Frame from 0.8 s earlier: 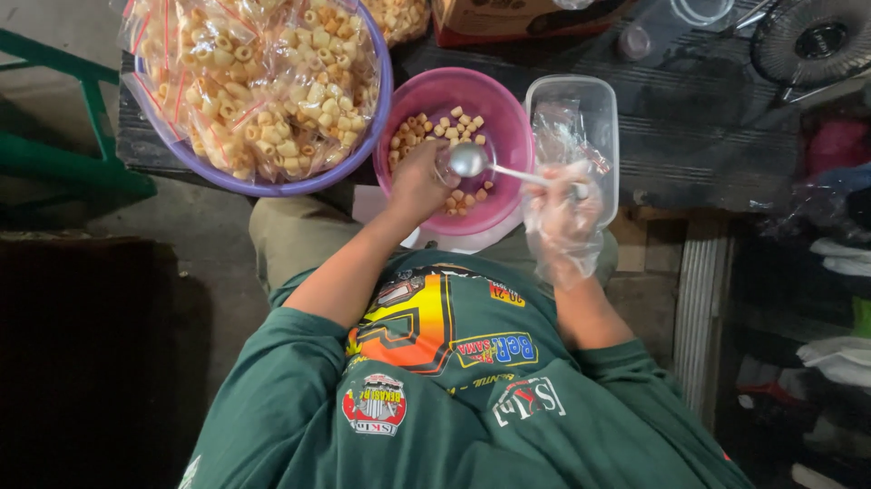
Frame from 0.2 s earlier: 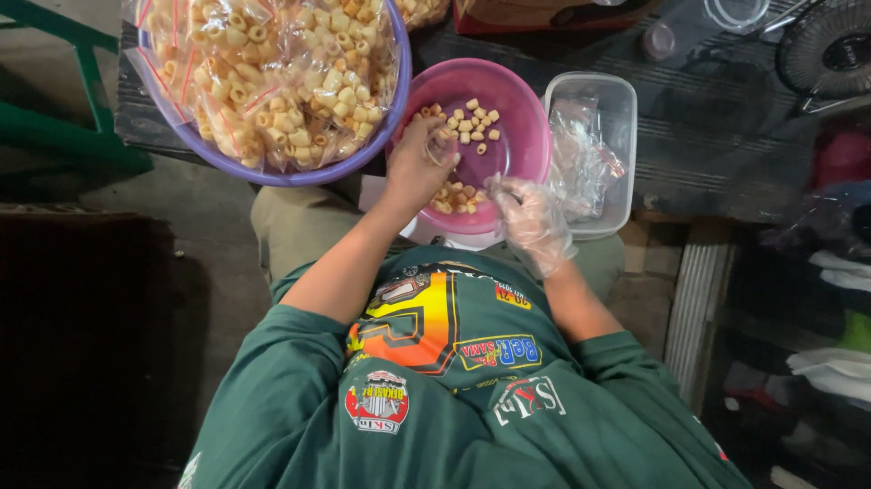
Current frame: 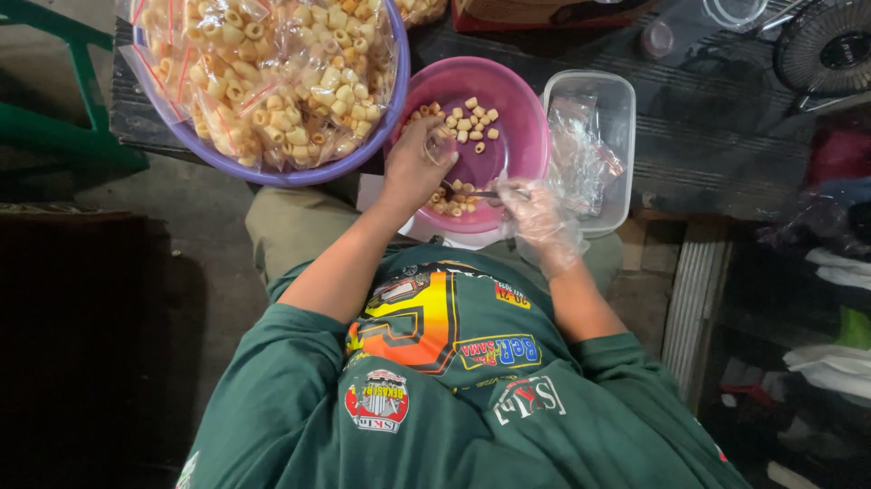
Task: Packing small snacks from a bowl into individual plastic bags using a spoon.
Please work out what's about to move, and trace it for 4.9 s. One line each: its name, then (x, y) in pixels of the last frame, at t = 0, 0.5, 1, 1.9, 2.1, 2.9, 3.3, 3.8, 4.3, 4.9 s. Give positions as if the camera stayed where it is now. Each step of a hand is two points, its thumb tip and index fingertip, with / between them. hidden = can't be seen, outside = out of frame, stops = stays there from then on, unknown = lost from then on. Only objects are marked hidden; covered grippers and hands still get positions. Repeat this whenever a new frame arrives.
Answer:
metal spoon: (485, 194) (507, 191) (535, 169) (522, 181) (502, 196) (506, 192) (531, 168) (534, 161) (489, 203) (519, 182)
small clear plastic bag: (438, 145) (438, 146) (449, 157) (443, 146) (439, 143) (441, 147) (455, 159) (437, 147) (437, 148) (443, 151)
left hand: (458, 155)/(443, 121) (457, 156)/(441, 120) (458, 171)/(451, 132) (458, 157)/(447, 123) (457, 154)/(441, 117) (459, 157)/(447, 123) (463, 177)/(459, 136) (459, 157)/(445, 121) (460, 156)/(445, 121) (458, 163)/(446, 126)
right hand: (496, 186)/(492, 188) (548, 172)/(533, 180) (612, 158)/(583, 165) (533, 181)/(527, 181) (522, 189)/(517, 194) (551, 177)/(539, 182) (595, 154)/(568, 162) (567, 160)/(553, 168) (509, 194)/(506, 195) (564, 172)/(556, 177)

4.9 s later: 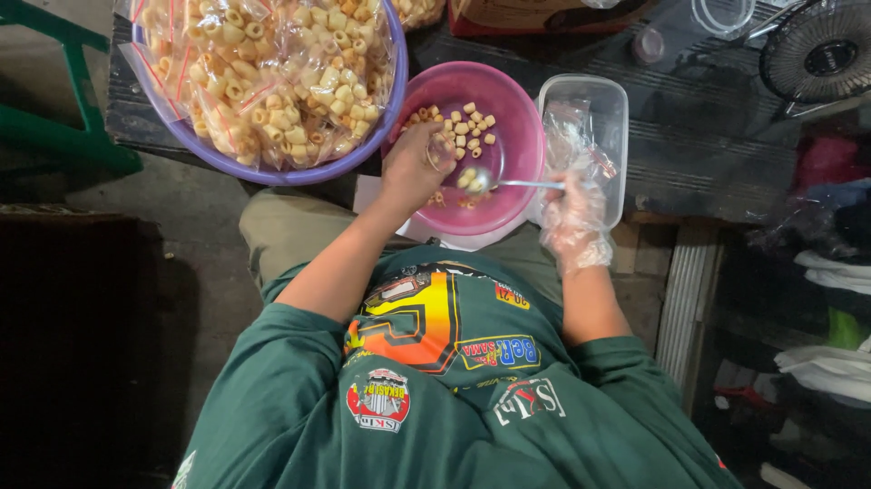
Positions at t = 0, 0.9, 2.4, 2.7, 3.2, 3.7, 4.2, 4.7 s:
metal spoon: (514, 183) (532, 157) (466, 187) (476, 185) (536, 160) (523, 171) (499, 180) (528, 174)
small clear plastic bag: (440, 152) (433, 145) (431, 144) (430, 143) (443, 153) (450, 160) (458, 170) (433, 146)
left hand: (455, 164)/(442, 127) (452, 152)/(439, 117) (453, 147)/(440, 113) (448, 149)/(432, 110) (457, 166)/(449, 127) (462, 176)/(459, 134) (474, 179)/(471, 144) (454, 150)/(441, 121)
right hand: (559, 173)/(551, 178) (586, 154)/(572, 159) (478, 178)/(474, 182) (516, 172)/(511, 172) (593, 149)/(586, 159) (564, 173)/(561, 177) (517, 187)/(530, 183) (541, 178)/(539, 180)

